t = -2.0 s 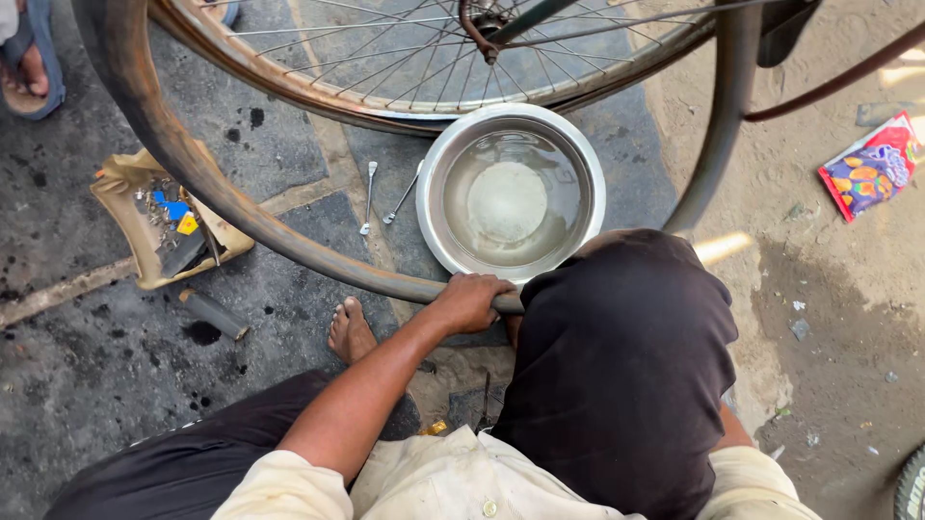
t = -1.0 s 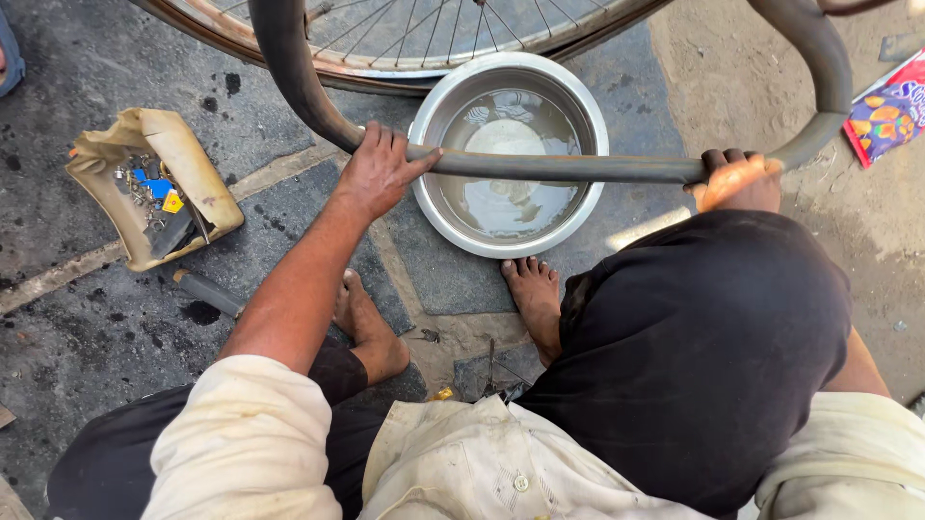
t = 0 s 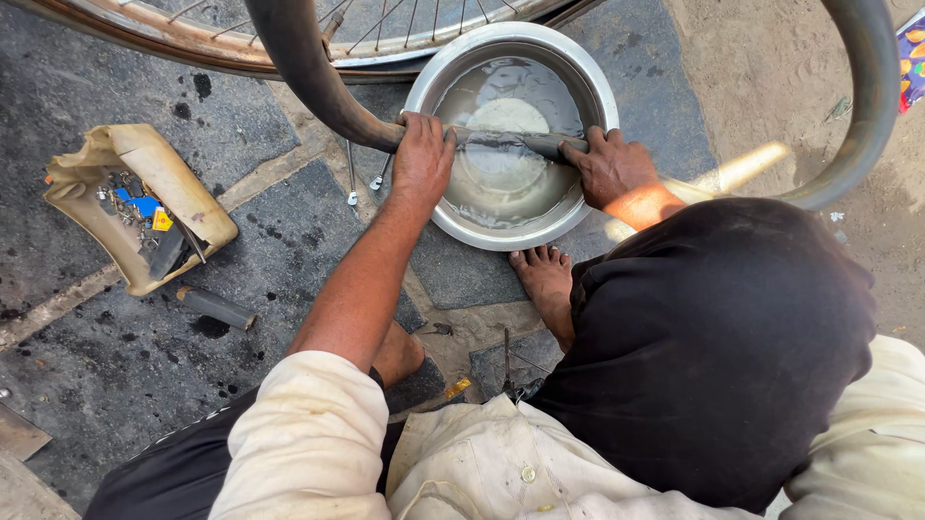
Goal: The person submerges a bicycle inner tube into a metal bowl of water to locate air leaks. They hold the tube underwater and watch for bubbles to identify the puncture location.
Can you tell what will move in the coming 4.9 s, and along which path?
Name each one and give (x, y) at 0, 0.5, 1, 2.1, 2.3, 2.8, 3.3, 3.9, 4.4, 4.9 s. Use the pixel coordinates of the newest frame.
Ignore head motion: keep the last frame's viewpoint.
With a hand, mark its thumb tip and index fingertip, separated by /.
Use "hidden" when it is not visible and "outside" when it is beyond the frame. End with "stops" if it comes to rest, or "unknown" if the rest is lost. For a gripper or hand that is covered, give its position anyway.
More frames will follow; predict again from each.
black rubber bicycle inner tube: (503, 142) (507, 144) (507, 146) (520, 161) (471, 157) (519, 151) (508, 135) (510, 135) (512, 142) (510, 143)
left hand: (439, 158)/(449, 125) (432, 180)/(437, 141) (438, 174)/(438, 143) (468, 170)/(494, 138) (555, 171)/(555, 149) (434, 137)/(436, 117) (426, 144)/(441, 126) (449, 156)/(443, 134) (440, 177)/(443, 148) (443, 173)/(441, 146)
right hand: (584, 171)/(563, 144) (572, 167)/(570, 152) (576, 171)/(567, 153) (586, 186)/(559, 154) (572, 198)/(570, 158) (620, 182)/(615, 150) (597, 164)/(572, 131) (582, 159)/(573, 145) (573, 162)/(574, 153) (574, 160)/(571, 151)

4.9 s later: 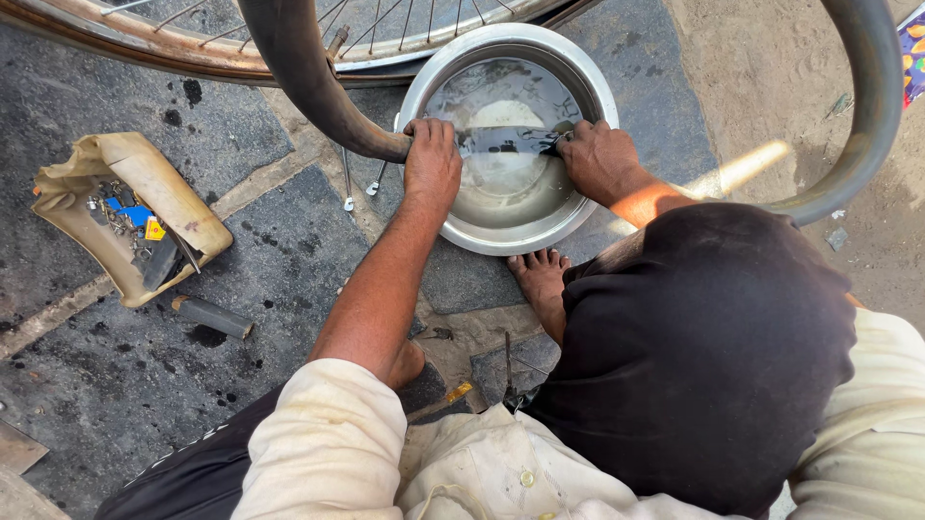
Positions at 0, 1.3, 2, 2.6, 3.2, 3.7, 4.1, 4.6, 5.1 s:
black rubber bicycle inner tube: (506, 142) (505, 150) (502, 140) (506, 145) (506, 142) (508, 150) (474, 171) (512, 151) (504, 141)
left hand: (438, 174)/(435, 146) (408, 161)/(430, 134) (437, 168)/(439, 135) (431, 184)/(428, 146) (438, 177)/(441, 138) (429, 170)/(445, 135) (560, 171)/(561, 166) (417, 168)/(437, 132) (429, 176)/(443, 144)
right hand: (571, 159)/(568, 149) (593, 192)/(573, 161) (572, 167)/(560, 155) (566, 169)/(563, 161) (571, 169)/(563, 154) (589, 179)/(563, 155) (588, 209)/(588, 177) (605, 169)/(589, 146) (583, 154)/(566, 138)

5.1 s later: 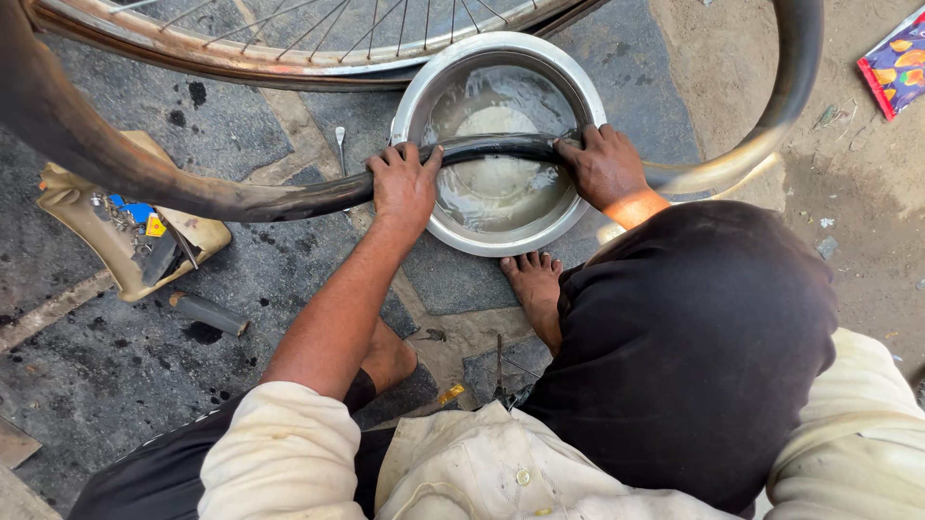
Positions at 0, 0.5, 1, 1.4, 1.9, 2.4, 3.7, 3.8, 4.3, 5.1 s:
black rubber bicycle inner tube: (497, 146) (500, 150) (502, 152) (501, 149) (495, 158) (503, 159) (501, 158) (502, 157) (501, 158) (454, 177)
left hand: (423, 179)/(437, 148) (438, 187)/(433, 153) (436, 193)/(433, 154) (437, 190)/(438, 152) (414, 184)/(440, 157) (400, 165)/(428, 143) (441, 186)/(439, 153) (440, 186)/(439, 153) (439, 185)/(439, 154) (526, 206)/(529, 148)
right hand: (574, 159)/(557, 144) (566, 161)/(561, 154) (561, 165)/(562, 161) (565, 162)/(562, 154) (561, 177)/(547, 153) (599, 174)/(578, 148) (566, 182)/(559, 166) (565, 183)/(558, 166) (566, 183)/(555, 165) (589, 188)/(558, 160)

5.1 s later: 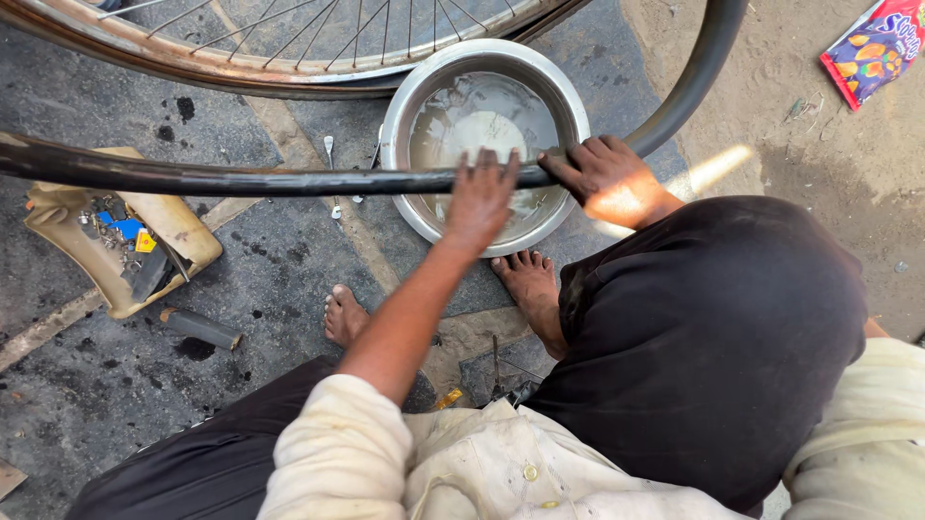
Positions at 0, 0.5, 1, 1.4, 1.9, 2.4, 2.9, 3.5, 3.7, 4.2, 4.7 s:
black rubber bicycle inner tube: (441, 181) (515, 171) (483, 165) (484, 154) stops
left hand: (513, 208)/(512, 150) (451, 169)/(450, 164) (383, 197)/(420, 170) (420, 185)/(430, 160) (428, 181)/(431, 153) (430, 191)/(427, 159) (429, 184)/(423, 160) (432, 197)/(421, 181) (430, 198)/(420, 183) (431, 191)/(420, 174) (431, 192)/(420, 170)
right hand: (572, 185)/(541, 159) (621, 183)/(612, 152) (597, 157)/(567, 136) (583, 166)/(543, 151) (561, 167)/(544, 151) (553, 173)/(546, 155) (551, 175)/(547, 160) stops

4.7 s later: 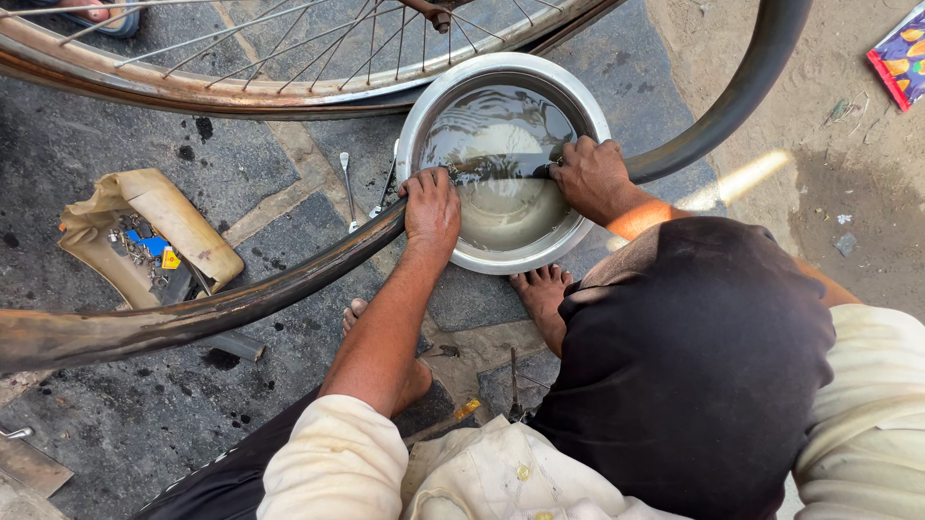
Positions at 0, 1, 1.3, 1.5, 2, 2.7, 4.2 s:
black rubber bicycle inner tube: (503, 168) (494, 170) (474, 199) (480, 202) (500, 164) stops
left hand: (444, 202)/(433, 180) (420, 206)/(433, 180) (399, 230)/(430, 199) (444, 227)/(478, 195) (442, 217)/(445, 194) (457, 224)/(447, 197) (457, 241)/(451, 207)
right hand: (569, 186)/(566, 172) (573, 184)/(552, 165) (567, 190)/(524, 178) (524, 193)/(501, 169) (592, 128)/(553, 129) (562, 142)/(553, 124) (564, 145)/(554, 124)

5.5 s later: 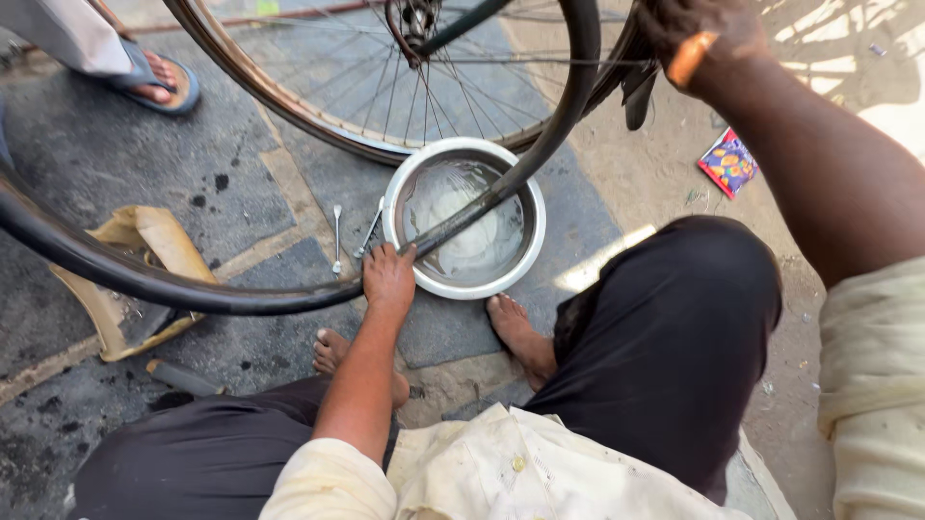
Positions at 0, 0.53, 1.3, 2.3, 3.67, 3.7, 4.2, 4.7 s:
black rubber bicycle inner tube: (462, 220) (465, 218) (439, 210) (414, 179) (428, 175) (421, 173) (426, 165) (404, 154)
bicycle with rusty spoked wheel: (416, 26) (418, 53) (426, 64) (426, 73) (430, 71) (430, 71) (427, 88) (429, 81)
left hand: (405, 258)/(413, 242) (403, 276)/(414, 252) (327, 259)/(339, 244) (259, 145)/(288, 122) (260, 126)/(266, 120) (259, 125)/(264, 121) (253, 130)/(256, 126) (247, 146)/(242, 150)
right hand: (660, 42)/outside (619, 30)/outside (575, 21)/(591, 9) (572, 36)/(598, 14) (577, 27)/(602, 1) (576, 27)/outside (580, 33)/(593, 0) (531, 167)/(529, 133)

